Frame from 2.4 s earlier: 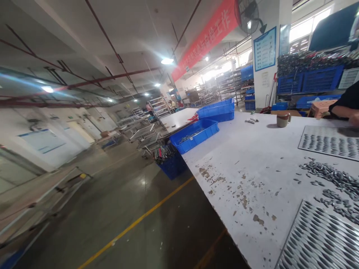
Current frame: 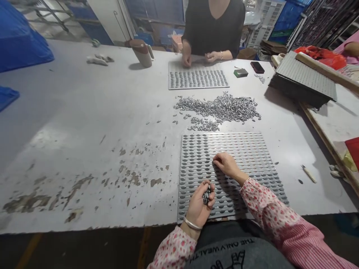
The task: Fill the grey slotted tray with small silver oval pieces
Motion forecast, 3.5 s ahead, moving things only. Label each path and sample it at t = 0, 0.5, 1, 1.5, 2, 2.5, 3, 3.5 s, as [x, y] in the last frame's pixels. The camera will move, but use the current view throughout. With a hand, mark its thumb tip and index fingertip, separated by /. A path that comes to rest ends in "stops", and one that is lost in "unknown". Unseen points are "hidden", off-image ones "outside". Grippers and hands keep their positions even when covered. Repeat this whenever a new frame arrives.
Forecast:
handful of small silver oval pieces: [206, 196] [209, 192] [207, 192] [207, 191] [207, 189] [206, 192] [205, 193] [205, 186]
left hand: [209, 184]/[209, 182] [209, 179]/[210, 179] [209, 179]/[210, 179] [208, 179]/[208, 178] [210, 177]/[210, 174] [208, 176]/[209, 176] [207, 178]/[209, 176] [206, 175]/[206, 176]
right hand: [215, 161]/[214, 161] [213, 181]/[212, 176] [215, 155]/[215, 157] [214, 158]/[217, 160] [210, 177]/[211, 176] [211, 178]/[210, 176] [213, 155]/[213, 155] [211, 165]/[210, 164]

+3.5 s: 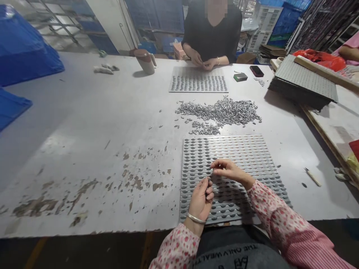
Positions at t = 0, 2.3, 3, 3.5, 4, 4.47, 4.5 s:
right hand: [213, 168]/[212, 168] [192, 172]/[193, 169] [211, 152]/[212, 154] [208, 176]/[207, 175] [211, 150]/[211, 152] [206, 170]/[205, 169] [206, 171]/[205, 170]

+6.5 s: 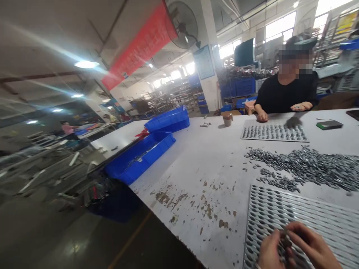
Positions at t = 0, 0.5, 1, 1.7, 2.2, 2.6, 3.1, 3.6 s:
handful of small silver oval pieces: [283, 245] [270, 265] [270, 265] [270, 256] [274, 265] [273, 252] [272, 257] [275, 266]
left hand: [276, 224]/[280, 233] [271, 250]/[271, 244] [270, 245]/[274, 245] [271, 235]/[275, 233] [276, 243]/[278, 242] [271, 231]/[273, 234] [275, 241]/[278, 238] [277, 250]/[280, 248]
right hand: [284, 231]/[282, 227] [286, 199]/[285, 195] [282, 199]/[281, 201] [289, 201]/[284, 201] [284, 196]/[284, 198] [277, 232]/[275, 226] [290, 196]/[287, 199] [285, 194]/[283, 195]

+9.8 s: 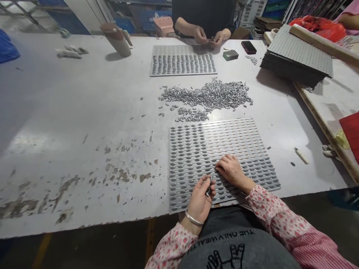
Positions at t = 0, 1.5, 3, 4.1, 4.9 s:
handful of small silver oval pieces: [209, 188] [209, 183] [211, 180] [211, 180] [209, 182]
left hand: [211, 179]/[209, 177] [209, 173]/[211, 172] [211, 171]/[214, 167] [211, 173]/[211, 169] [210, 173]/[210, 171]
right hand: [217, 168]/[218, 168] [215, 155]/[215, 156] [218, 158]/[216, 157] [214, 151]/[214, 152] [214, 149]/[213, 149]

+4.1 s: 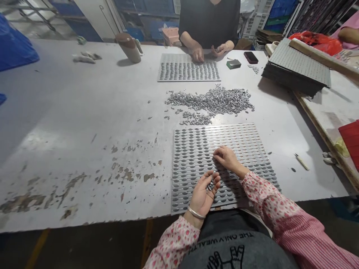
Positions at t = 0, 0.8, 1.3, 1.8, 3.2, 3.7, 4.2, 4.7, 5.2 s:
handful of small silver oval pieces: [211, 185] [209, 186] [208, 184] [207, 186] [191, 190] [202, 187] [195, 192] hidden hidden
left hand: [212, 178]/[212, 173] [211, 177]/[211, 175] [210, 174]/[209, 171] [207, 175]/[210, 171] [192, 181]/[193, 176] [201, 179]/[203, 175] [201, 179]/[202, 175] unknown
right hand: [215, 156]/[215, 156] [215, 154]/[215, 154] [211, 163]/[211, 164] [210, 174]/[212, 176] [209, 167]/[210, 168] [214, 146]/[213, 147] [205, 151]/[205, 152] unknown

